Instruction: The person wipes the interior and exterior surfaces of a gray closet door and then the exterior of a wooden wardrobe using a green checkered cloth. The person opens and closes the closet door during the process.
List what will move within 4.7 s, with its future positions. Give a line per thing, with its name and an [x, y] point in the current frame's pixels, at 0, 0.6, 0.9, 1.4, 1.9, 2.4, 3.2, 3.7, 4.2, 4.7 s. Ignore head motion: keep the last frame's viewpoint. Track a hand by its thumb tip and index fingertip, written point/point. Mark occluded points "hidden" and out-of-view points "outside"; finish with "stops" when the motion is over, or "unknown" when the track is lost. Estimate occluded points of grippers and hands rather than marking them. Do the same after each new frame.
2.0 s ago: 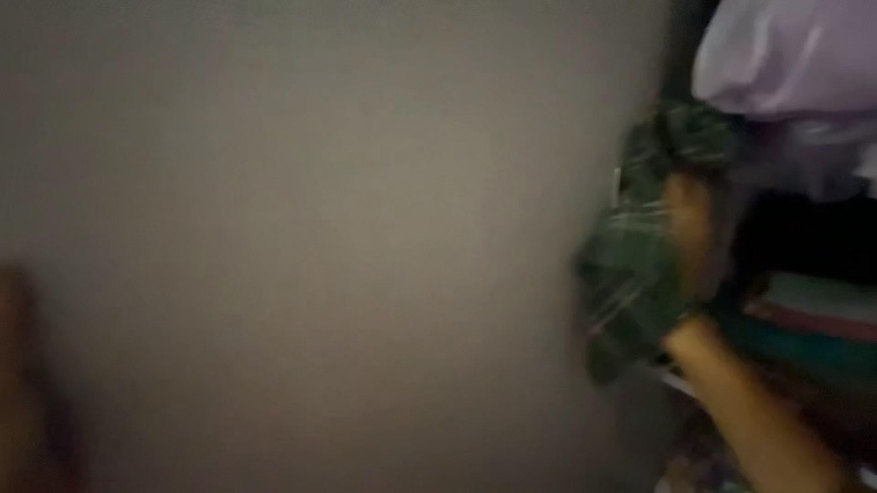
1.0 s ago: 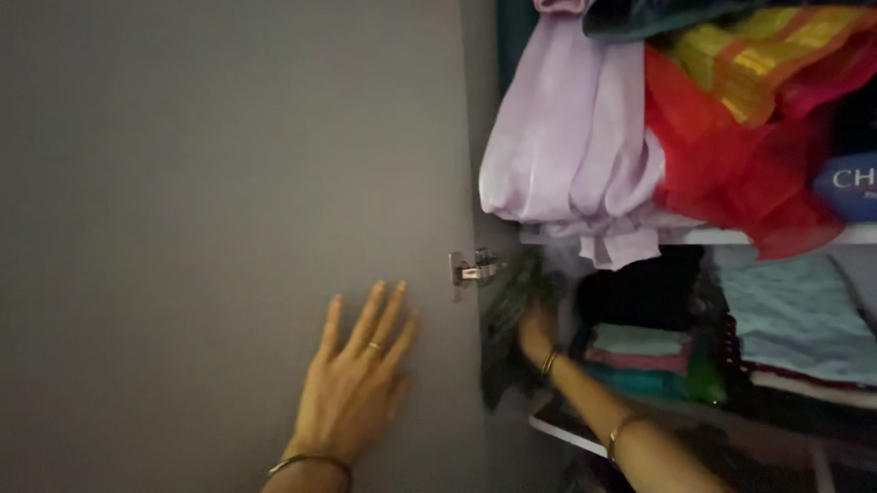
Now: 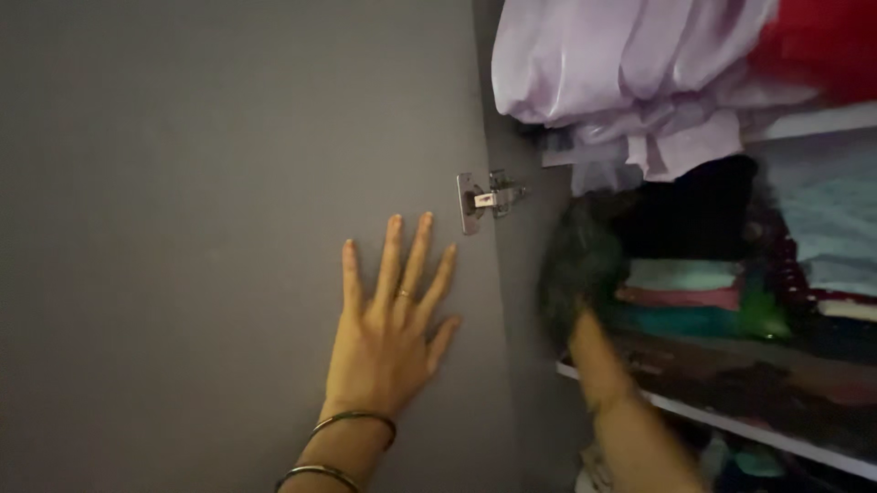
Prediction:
green checkered cloth: [581, 271] [527, 285] [535, 359] [569, 328] [507, 284] [492, 266] [486, 243] [502, 239] [408, 203] [264, 102]
gray closet door: [254, 246] [253, 268] [259, 266] [288, 282] [198, 277] [168, 201] [148, 220] [148, 235] [177, 149] [160, 82]
left hand: [460, 322]/[458, 241] [463, 347]/[464, 268] [470, 354]/[467, 274] [473, 360]/[468, 283] [430, 381]/[412, 296] [98, 362]/outside outside outside outside outside
right hand: [567, 233]/[589, 220] [516, 262]/[537, 235] [508, 261]/[529, 232] [559, 295]/[575, 280] [488, 272]/[501, 246] [481, 248]/[497, 237] [499, 207]/[514, 198] [495, 208]/[490, 174] [403, 190]/[411, 136] [191, 70]/outside

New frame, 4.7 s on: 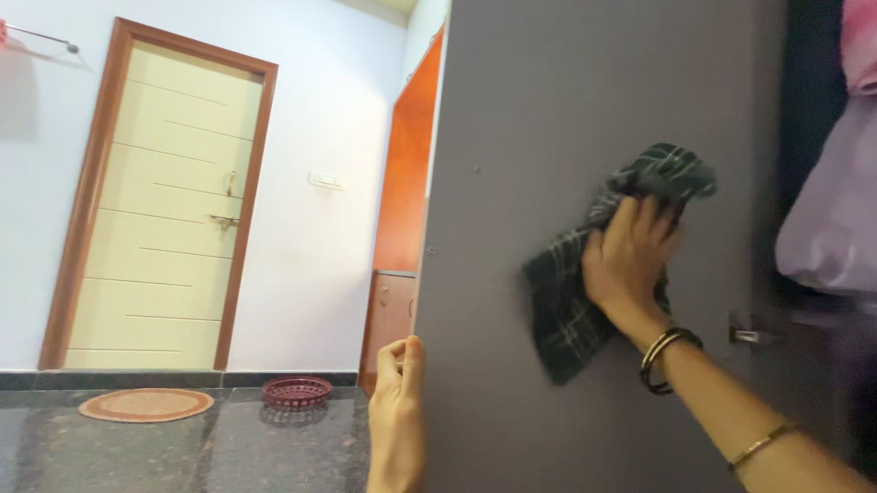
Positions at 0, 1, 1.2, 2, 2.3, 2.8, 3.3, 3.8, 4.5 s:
green checkered cloth: [610, 257] [486, 298] [477, 446] [581, 387] [615, 384] [672, 395] [713, 397] [698, 429] outside
gray closet door: [589, 246] [579, 319] [582, 333] [583, 371] [572, 382] [561, 389] [562, 353] [520, 338] [529, 361]
left hand: [405, 343]/[415, 349] [313, 344]/[313, 345] [297, 345]/[283, 343] [509, 377]/[465, 311] [515, 391]/[478, 325] [521, 419]/[485, 345] [521, 423]/[492, 355] [533, 450]/[512, 379] [565, 469]/[547, 390]
right hand: [577, 234]/[604, 201] [442, 307]/[424, 266] [426, 438]/[404, 401] [552, 398]/[559, 361] [590, 383]/[613, 331] [631, 345]/[693, 323] [689, 367]/[718, 331] [672, 409]/[703, 369] [672, 472]/[702, 431]

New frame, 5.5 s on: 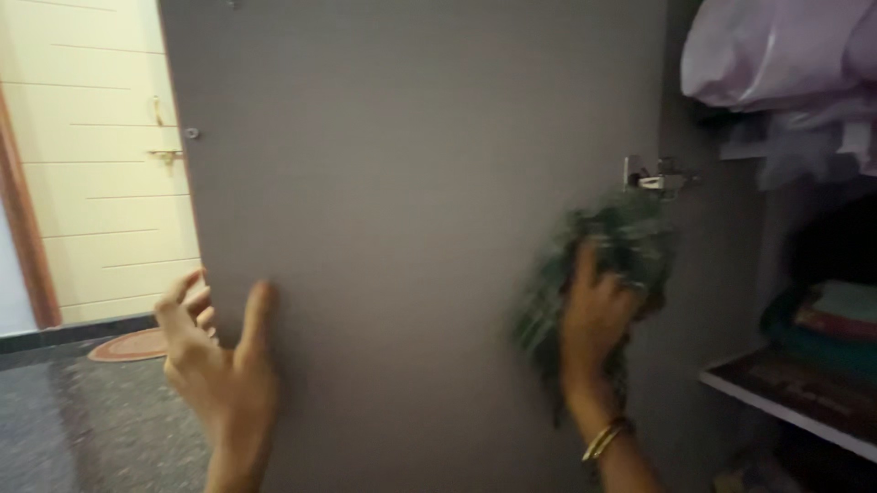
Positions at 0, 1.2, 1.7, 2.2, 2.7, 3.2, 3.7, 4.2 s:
green checkered cloth: [596, 288] [376, 314] [375, 241] [341, 372] [437, 275] [485, 315] [532, 354] [613, 418]
gray closet door: [428, 246] [474, 309] [489, 304] [477, 318] [469, 320] [446, 343] [433, 347] [441, 364]
left hand: [271, 287]/[198, 272] [232, 315]/[265, 306] [164, 329]/[252, 314] [133, 330]/[249, 323] [45, 354]/[127, 319] [393, 352]/[347, 288] [514, 406]/[488, 319] [486, 440]/[500, 345]
right hand: [572, 281]/[582, 239] [320, 313]/[336, 263] [313, 267]/[317, 212] [291, 383]/[287, 337] [361, 275]/[422, 224] [434, 309]/[477, 261] [471, 365]/[489, 316] [594, 392]/[631, 350]

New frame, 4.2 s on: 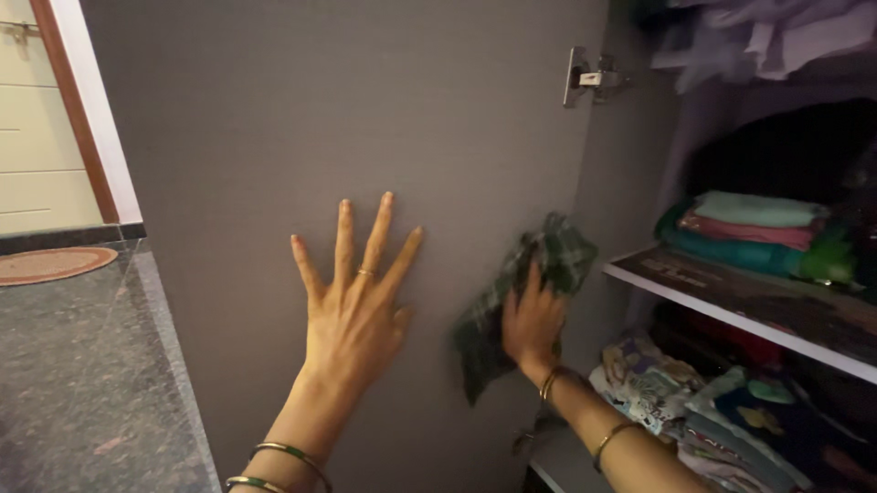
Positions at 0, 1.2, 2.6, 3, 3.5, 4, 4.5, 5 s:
green checkered cloth: [523, 301] [437, 320] [343, 358] [287, 275] [301, 248] [327, 319] [378, 396] [460, 363]
gray closet door: [363, 246] [358, 244] [394, 242] [395, 260] [386, 253] [382, 235] [356, 252] [351, 252]
left hand: [408, 315]/[421, 226] [380, 277]/[346, 207] [98, 228]/[160, 268] [61, 210]/[148, 247] [107, 222]/[141, 256] [142, 229]/[136, 256] [174, 235]/[169, 222] [373, 266]/[379, 239]
right hand: [509, 281]/[542, 242] [394, 342]/[392, 281] [294, 339]/[255, 318] [232, 266]/[213, 220] [249, 235]/[253, 188] [297, 299]/[252, 290] [320, 399]/[296, 397] [440, 329]/[443, 300]

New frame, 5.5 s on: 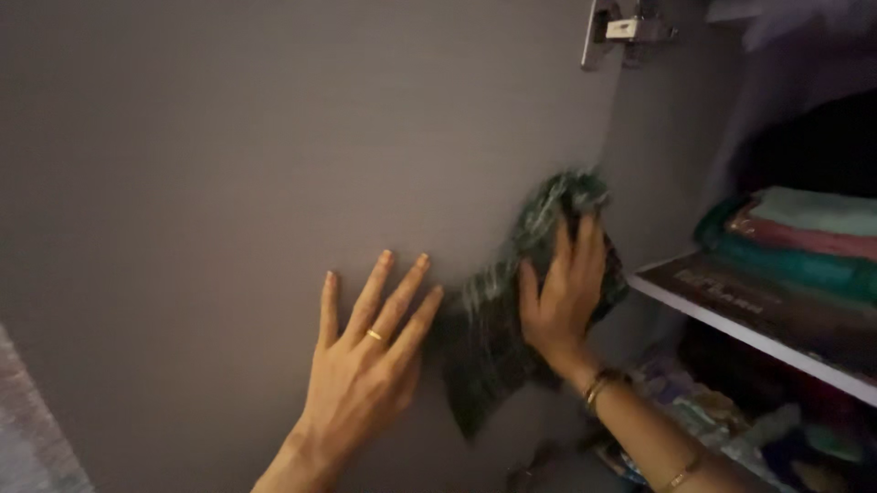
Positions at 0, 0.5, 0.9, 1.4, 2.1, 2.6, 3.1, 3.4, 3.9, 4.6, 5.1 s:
green checkered cloth: [528, 294] [602, 319] [590, 369] [586, 385] [546, 445] [548, 468] [567, 469] [565, 472] outside [538, 290] [550, 290]
gray closet door: [302, 246] [355, 221] [376, 263] [384, 296] [368, 327] [365, 347] [353, 360] [356, 356] [343, 349] [284, 305] [308, 298]
left hand: [411, 345]/[438, 289] [472, 382]/[517, 310] [502, 368]/[539, 306] [501, 365]/[539, 310] [499, 395]/[545, 332] [495, 387]/[546, 336] [494, 390]/[541, 341] [496, 397]/[538, 349] [490, 412]/[519, 369] [462, 362]/[466, 347] [188, 438]/[172, 374]
right hand: [529, 267]/[565, 227] [600, 304]/[613, 269] [579, 346]/[606, 300] [621, 330]/[650, 313] [567, 393]/[597, 376] [573, 421]/[588, 398] [556, 451]/[577, 417] [553, 476]/[563, 438] [553, 456]/[564, 466] [492, 360]/[537, 295] [503, 318]/[537, 269]

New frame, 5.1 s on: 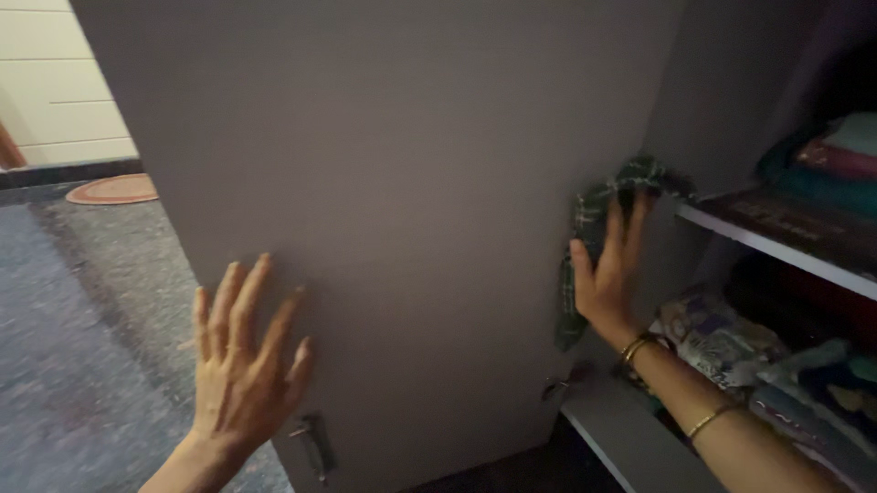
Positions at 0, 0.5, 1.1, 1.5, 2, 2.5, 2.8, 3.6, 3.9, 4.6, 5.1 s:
green checkered cloth: [610, 233] [531, 195] [385, 207] [298, 352] [265, 241] [379, 196] [390, 377] [504, 348] [541, 239] [575, 308] [596, 273]
gray closet door: [397, 233] [404, 239] [418, 224] [426, 236] [439, 254] [430, 261] [410, 257] [419, 253] [409, 252] [357, 253] [367, 261]
left hand: [311, 341]/[299, 290] [271, 341]/[167, 279] [245, 354]/[221, 320] [228, 370]/[228, 334] [214, 376]/[226, 346] [187, 367]/[193, 334] [251, 354]/[260, 327] [374, 362]/[392, 340] [411, 350]/[428, 321] [442, 366]/[479, 313] [456, 376]/[490, 321]
right hand: [562, 258]/[598, 213] [485, 240]/[492, 197] [355, 263]/[338, 223] [276, 384]/[215, 373] [246, 304]/[209, 273] [343, 252]/[321, 214] [386, 407]/[352, 404] [504, 364]/[482, 363] [520, 283]/[520, 255] [539, 321]/[572, 274] [550, 303]/[595, 250]

